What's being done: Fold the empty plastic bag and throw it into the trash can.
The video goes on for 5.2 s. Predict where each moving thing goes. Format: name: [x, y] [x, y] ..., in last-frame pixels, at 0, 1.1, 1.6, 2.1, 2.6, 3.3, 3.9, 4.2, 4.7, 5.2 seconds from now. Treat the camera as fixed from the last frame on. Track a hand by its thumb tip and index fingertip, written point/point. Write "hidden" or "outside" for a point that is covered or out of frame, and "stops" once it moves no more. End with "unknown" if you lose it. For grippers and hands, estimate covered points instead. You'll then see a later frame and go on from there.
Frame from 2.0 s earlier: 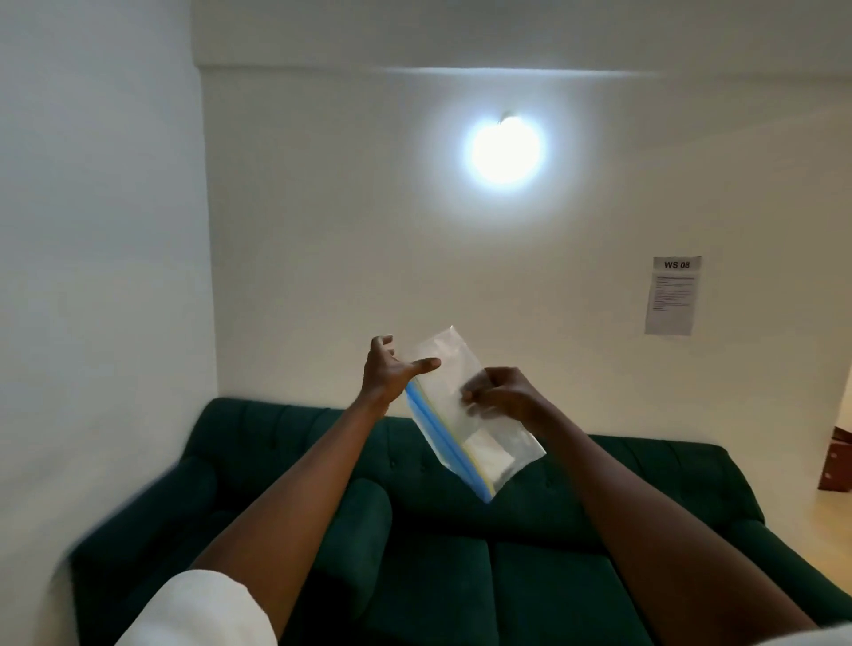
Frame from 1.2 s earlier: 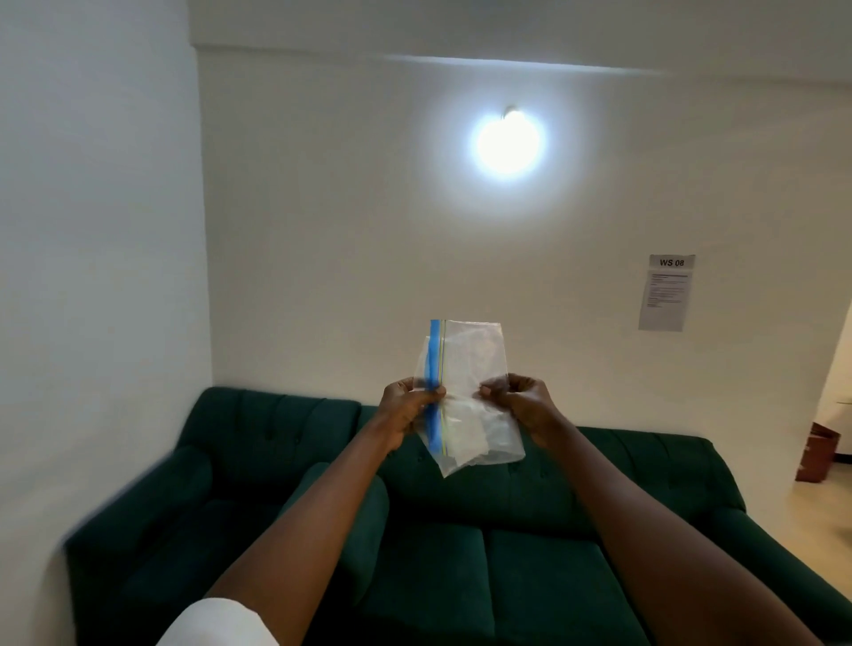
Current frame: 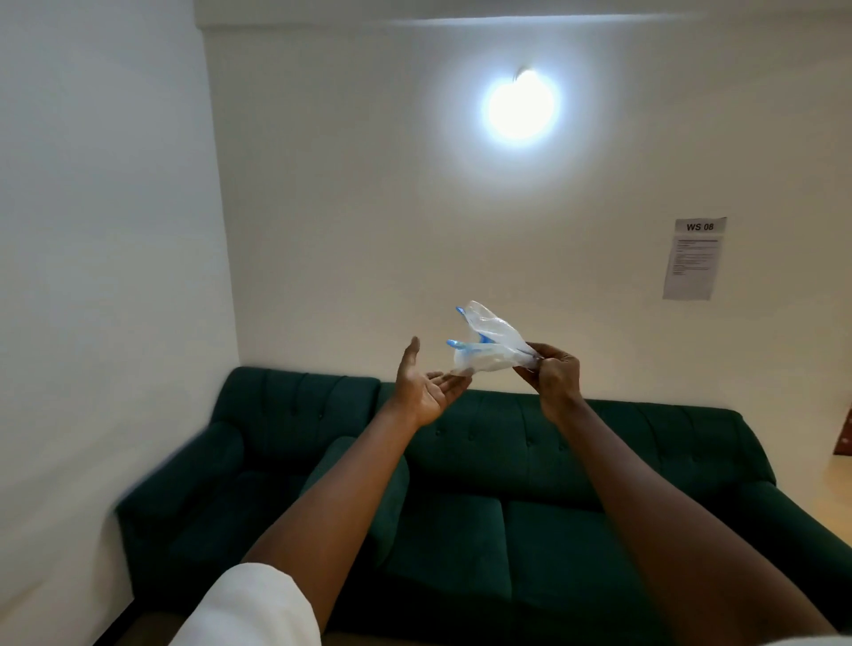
clear zip bag with blue strip: [490, 344] [485, 383] [469, 369] [472, 415] [441, 405] [408, 440] outside outside outside outside
left hand: [428, 338]/[446, 373] [474, 386]/[473, 379] [437, 362]/[453, 366] [471, 382]/[471, 412] [433, 411]/[430, 409] [400, 445]/[402, 448] outside outside outside outside
right hand: [532, 377]/[517, 351] [507, 388]/[503, 370] [508, 394]/[492, 373] [522, 400]/[489, 398] [496, 379]/[484, 381] [429, 447]/[435, 442] outside outside outside outside

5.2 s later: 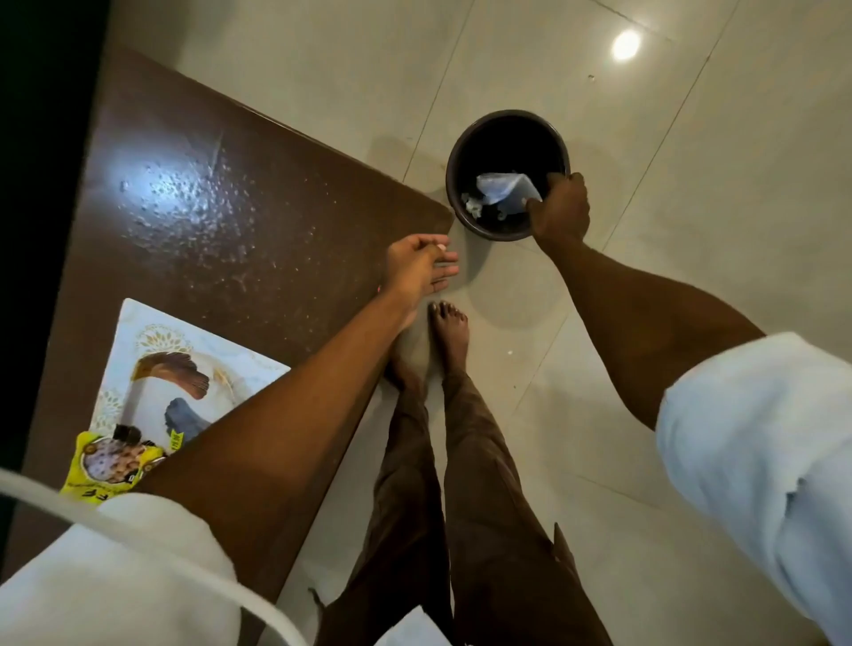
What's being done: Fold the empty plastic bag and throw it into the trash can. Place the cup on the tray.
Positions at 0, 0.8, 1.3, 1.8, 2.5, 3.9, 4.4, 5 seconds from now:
clear zip bag with blue strip: [507, 192] [446, 219] hidden hidden hidden hidden hidden hidden
left hand: [439, 250]/[447, 247] [212, 259]/[208, 234] unknown
right hand: [530, 202]/[546, 189] [409, 90]/[431, 20] unknown

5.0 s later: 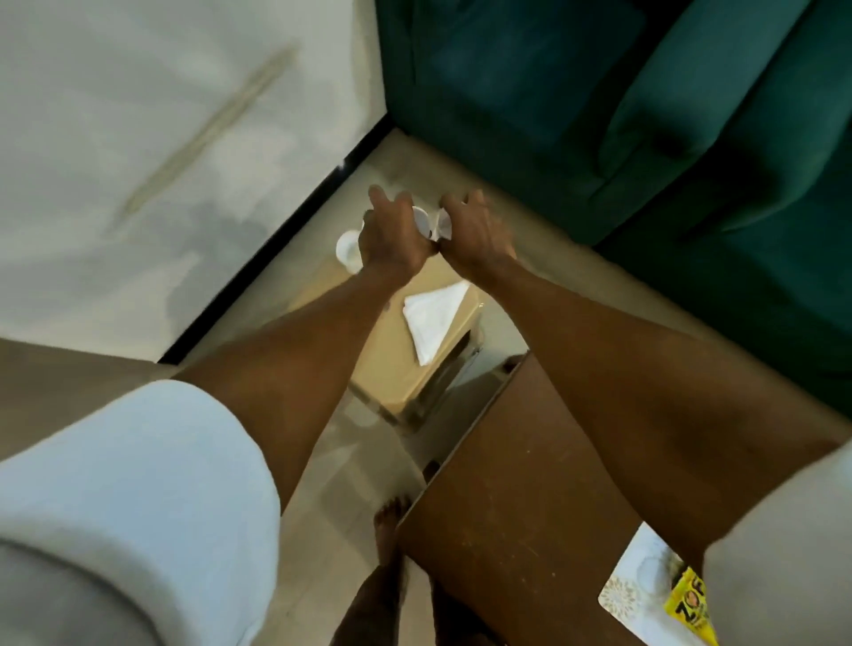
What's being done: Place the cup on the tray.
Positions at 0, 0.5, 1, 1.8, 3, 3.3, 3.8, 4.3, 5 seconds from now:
small white cup: [419, 224] hidden hidden outside outside stops
small white cup: [443, 224] hidden hidden outside outside stops

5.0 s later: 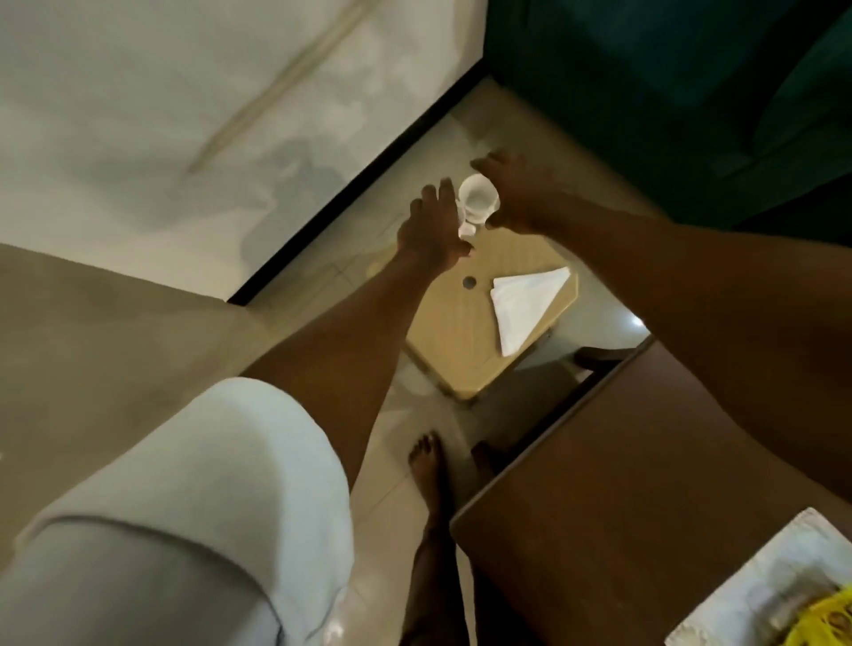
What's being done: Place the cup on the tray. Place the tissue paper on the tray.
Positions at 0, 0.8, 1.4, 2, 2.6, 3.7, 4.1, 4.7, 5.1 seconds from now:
small white cup: [454, 213] [459, 228] outside hidden hidden outside outside outside outside
small white cup: [478, 198] [467, 215] outside hidden hidden outside outside outside outside
left hand: [472, 259]/[443, 192] [456, 242]/[443, 207] outside unknown
right hand: [488, 234]/[478, 172] [472, 234]/[458, 198] outside unknown

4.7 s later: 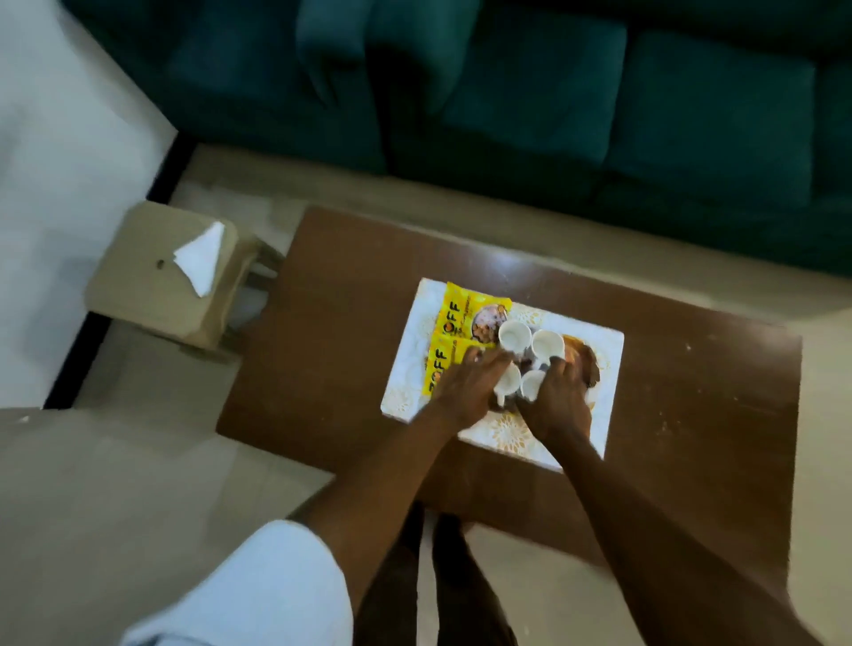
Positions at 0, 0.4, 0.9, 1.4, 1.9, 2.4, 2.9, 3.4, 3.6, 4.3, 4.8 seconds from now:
folded white tissue paper: [201, 258] [201, 258] [201, 258] [201, 258] [201, 258] [201, 258] [217, 267] [163, 195] [137, 114] hidden outside
left hand: [478, 385]/[505, 344] [341, 126]/outside unknown
right hand: [519, 392]/[550, 360] [433, 106]/[465, 13] unknown

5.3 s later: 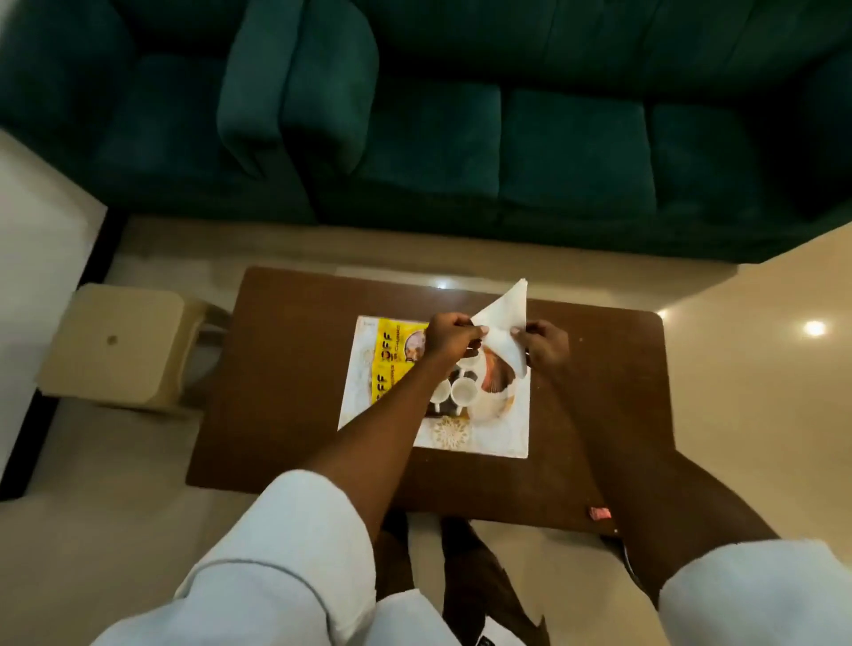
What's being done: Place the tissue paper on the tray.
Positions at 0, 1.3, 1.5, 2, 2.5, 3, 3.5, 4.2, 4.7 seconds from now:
folded white tissue paper: [506, 324] [494, 382] [494, 387] [490, 391] stops
small red wrapped candy: [600, 513] hidden hidden hidden hidden hidden [606, 498] [522, 399] [520, 394]
left hand: [482, 339]/[474, 335] [469, 423]/[470, 416] [471, 422]/[473, 416] [476, 423]/[478, 417] [482, 428]/[484, 421] [572, 474]/[574, 481] [591, 509]/[593, 508] [521, 419]/[523, 415] [522, 425]/[519, 404]
right hand: [518, 337]/[522, 334] [503, 387]/[522, 383] [502, 392]/[521, 388] [496, 397]/[515, 391] [494, 393]/[513, 388] [591, 472]/[604, 478] [597, 503]/[604, 505] [527, 403]/[530, 400] [526, 400]/[529, 397]

